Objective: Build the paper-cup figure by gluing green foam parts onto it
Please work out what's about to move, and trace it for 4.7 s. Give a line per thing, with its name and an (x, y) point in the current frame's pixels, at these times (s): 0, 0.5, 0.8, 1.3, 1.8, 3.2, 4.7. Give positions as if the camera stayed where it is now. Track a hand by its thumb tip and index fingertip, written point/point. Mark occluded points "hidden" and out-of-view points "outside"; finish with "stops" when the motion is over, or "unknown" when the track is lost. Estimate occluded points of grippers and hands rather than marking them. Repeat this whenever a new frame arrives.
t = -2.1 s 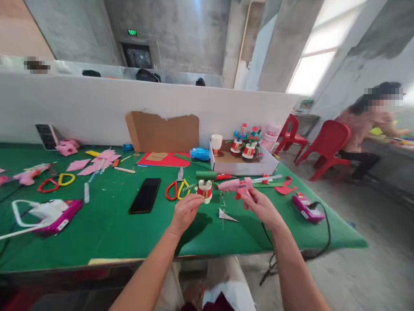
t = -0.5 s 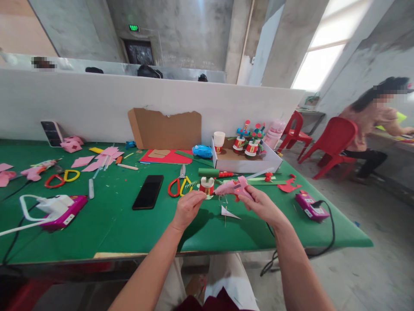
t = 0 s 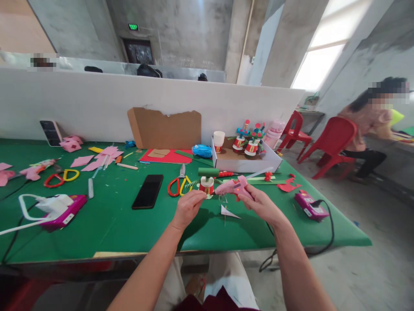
pink hot glue gun: (234, 187) (234, 187) (234, 187) (233, 186) (233, 186) (233, 187) (257, 194)
light green foam ring: (209, 196) (209, 197) (209, 197) (209, 197) (210, 196) (210, 196) (202, 185)
left hand: (204, 196)/(208, 197) (204, 197)/(209, 197) (204, 197)/(209, 198) (204, 197)/(209, 198) (204, 197)/(209, 198) (204, 197)/(210, 198) (202, 186)/(199, 186)
right hand: (236, 194)/(236, 196) (236, 195)/(238, 197) (237, 194)/(237, 195) (237, 194)/(237, 195) (236, 194)/(236, 195) (236, 193)/(238, 196) (258, 188)/(261, 192)

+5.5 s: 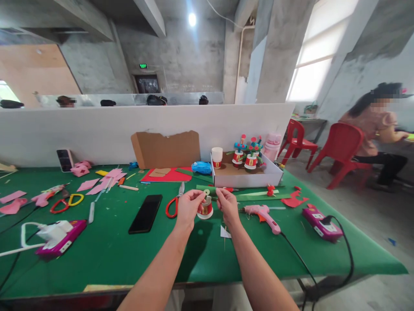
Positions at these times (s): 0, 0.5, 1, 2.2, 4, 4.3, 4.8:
left hand: (210, 191)/(205, 195) (212, 191)/(208, 195) (208, 192)/(207, 196) (187, 203)/(188, 206) unknown
right hand: (216, 186)/(213, 193) (214, 187)/(214, 198) (214, 187)/(212, 198) (219, 186)/(213, 193) (227, 186)/(219, 192) (223, 187)/(217, 192) (196, 211)/(195, 217)

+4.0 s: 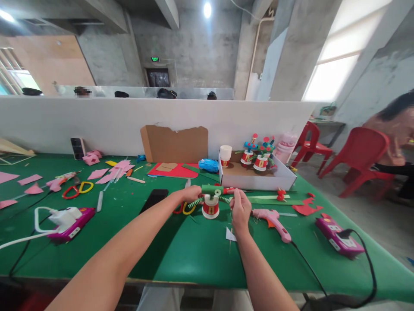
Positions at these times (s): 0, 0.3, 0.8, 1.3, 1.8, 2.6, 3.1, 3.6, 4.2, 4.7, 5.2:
pink hot glue gun: (271, 219) (271, 219) (271, 219) (271, 219) (271, 219) (271, 219) (271, 219) (271, 219) (270, 219) (271, 202) (251, 207)
light green foam ring: hidden hidden (193, 206) (197, 209) (196, 209) (197, 210) (197, 207) (201, 211) (204, 215) stops
right hand: (237, 188)/(228, 193) (232, 189)/(225, 193) (204, 211)/(201, 217) (199, 209)/(196, 209) (196, 212)/(194, 213) (198, 209)/(199, 214) (199, 209)/(197, 212) (228, 209)/(225, 203) (275, 230)/(275, 228) (267, 217)/(272, 216) (249, 214)/(246, 214)

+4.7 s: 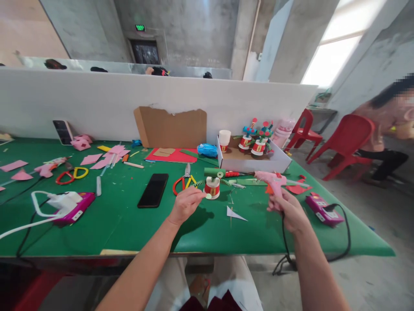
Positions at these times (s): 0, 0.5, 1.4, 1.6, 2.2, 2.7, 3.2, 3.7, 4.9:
pink hot glue gun: (272, 181) (255, 186) (237, 191) (237, 191) (236, 191) (236, 190) (236, 190) (236, 190) (267, 193)
right hand: (267, 195)/(272, 195) (253, 192)/(248, 194) (236, 199)/(239, 205) (236, 199)/(239, 205) (236, 199)/(240, 206) (234, 198)/(239, 204) (235, 199)/(239, 205) (235, 199)/(239, 205) (265, 199)/(272, 206)

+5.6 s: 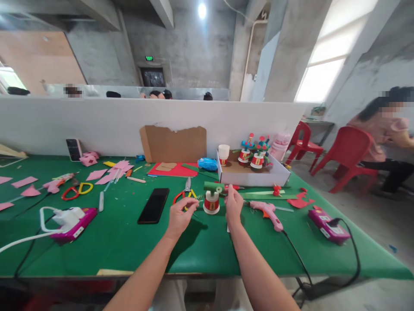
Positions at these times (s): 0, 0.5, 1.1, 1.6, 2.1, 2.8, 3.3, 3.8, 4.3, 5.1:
light green foam ring: (201, 200) (202, 191) (207, 190) (207, 189) stops
left hand: (196, 202)/(198, 203) (199, 192)/(198, 195) (205, 191)/(204, 193) (205, 189)/(204, 192) (204, 190)/(204, 192) (204, 189)/(203, 192) (195, 182)/(195, 185) (200, 188)/(199, 186) (196, 186)/(199, 188) (208, 187)/(208, 188)
right hand: (230, 181)/(223, 192) (228, 182)/(219, 190) (214, 193)/(213, 189) (212, 193)/(211, 192) (211, 194)/(211, 194) (212, 194)/(214, 195) (218, 189)/(218, 188) (222, 182)/(223, 196) (225, 182)/(221, 191) (219, 186)/(218, 192)

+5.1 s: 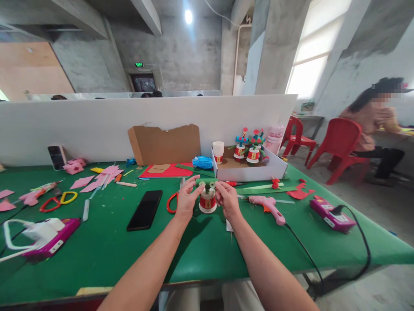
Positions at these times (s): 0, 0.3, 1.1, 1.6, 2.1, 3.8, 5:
left hand: (204, 184)/(204, 186) (205, 183)/(203, 188) (179, 179)/(183, 190) (174, 181)/(180, 193) (176, 184)/(181, 189) (204, 194)/(204, 193) (203, 206)/(204, 211)
right hand: (215, 181)/(215, 189) (215, 181)/(215, 190) (230, 176)/(224, 182) (235, 177)/(232, 186) (236, 177)/(231, 189) (218, 190)/(218, 179) (207, 190)/(206, 187)

